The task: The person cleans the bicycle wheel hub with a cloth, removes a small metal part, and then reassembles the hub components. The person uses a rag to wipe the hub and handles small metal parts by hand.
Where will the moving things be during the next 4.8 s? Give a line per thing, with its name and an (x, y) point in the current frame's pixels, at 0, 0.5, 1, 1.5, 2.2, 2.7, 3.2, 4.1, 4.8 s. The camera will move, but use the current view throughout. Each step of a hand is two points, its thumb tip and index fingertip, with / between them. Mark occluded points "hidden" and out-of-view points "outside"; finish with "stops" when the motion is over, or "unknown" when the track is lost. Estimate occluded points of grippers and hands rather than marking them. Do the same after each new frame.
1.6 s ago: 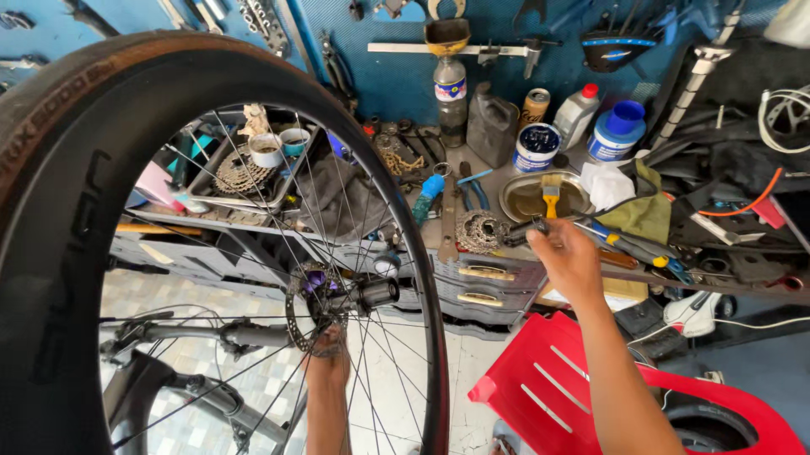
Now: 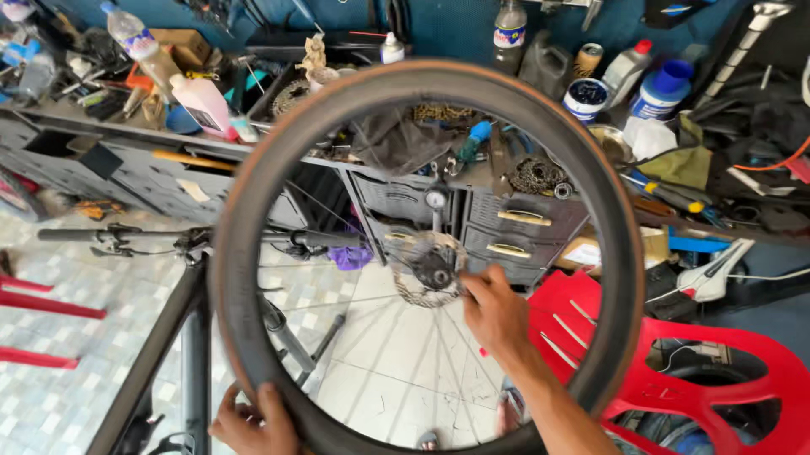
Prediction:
black bicycle wheel with tan-wall tire: (430, 268) (498, 370) (525, 380) (518, 345) stops
small black hub end cap: hidden hidden hidden hidden (512, 373) (536, 357) (538, 354) (530, 338) (523, 340)
right hand: (465, 298)/(462, 285) (527, 397)/(526, 377) (546, 399)/(542, 382) (536, 356)/(534, 346) (509, 388)/(517, 360) (533, 368)/(538, 350) (538, 364)/(545, 347) (536, 344)/(536, 330) (532, 350)/(530, 339)

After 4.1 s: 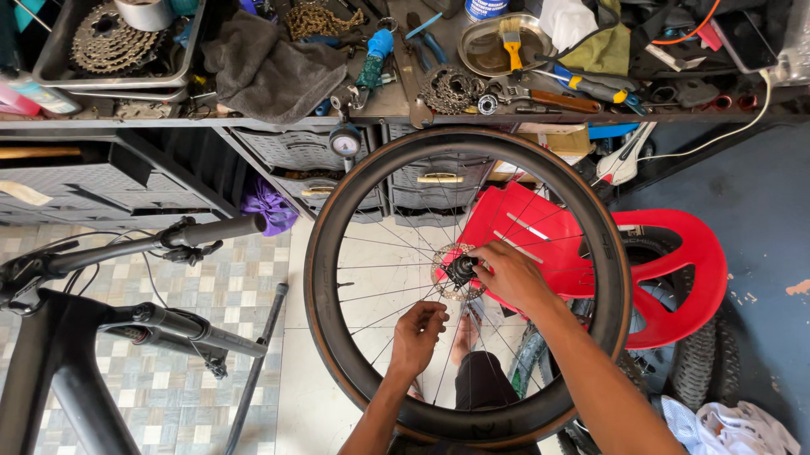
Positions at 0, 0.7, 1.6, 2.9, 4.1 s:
left hand: (441, 313)/(444, 310) (443, 315)/(446, 311) (457, 272)/(435, 268) (460, 268)/(444, 280) (450, 292)/(441, 268)
right hand: (477, 268)/(474, 254) (474, 275)/(470, 264) (481, 256)/(489, 245) (469, 268)/(467, 255) (469, 270)/(470, 252)

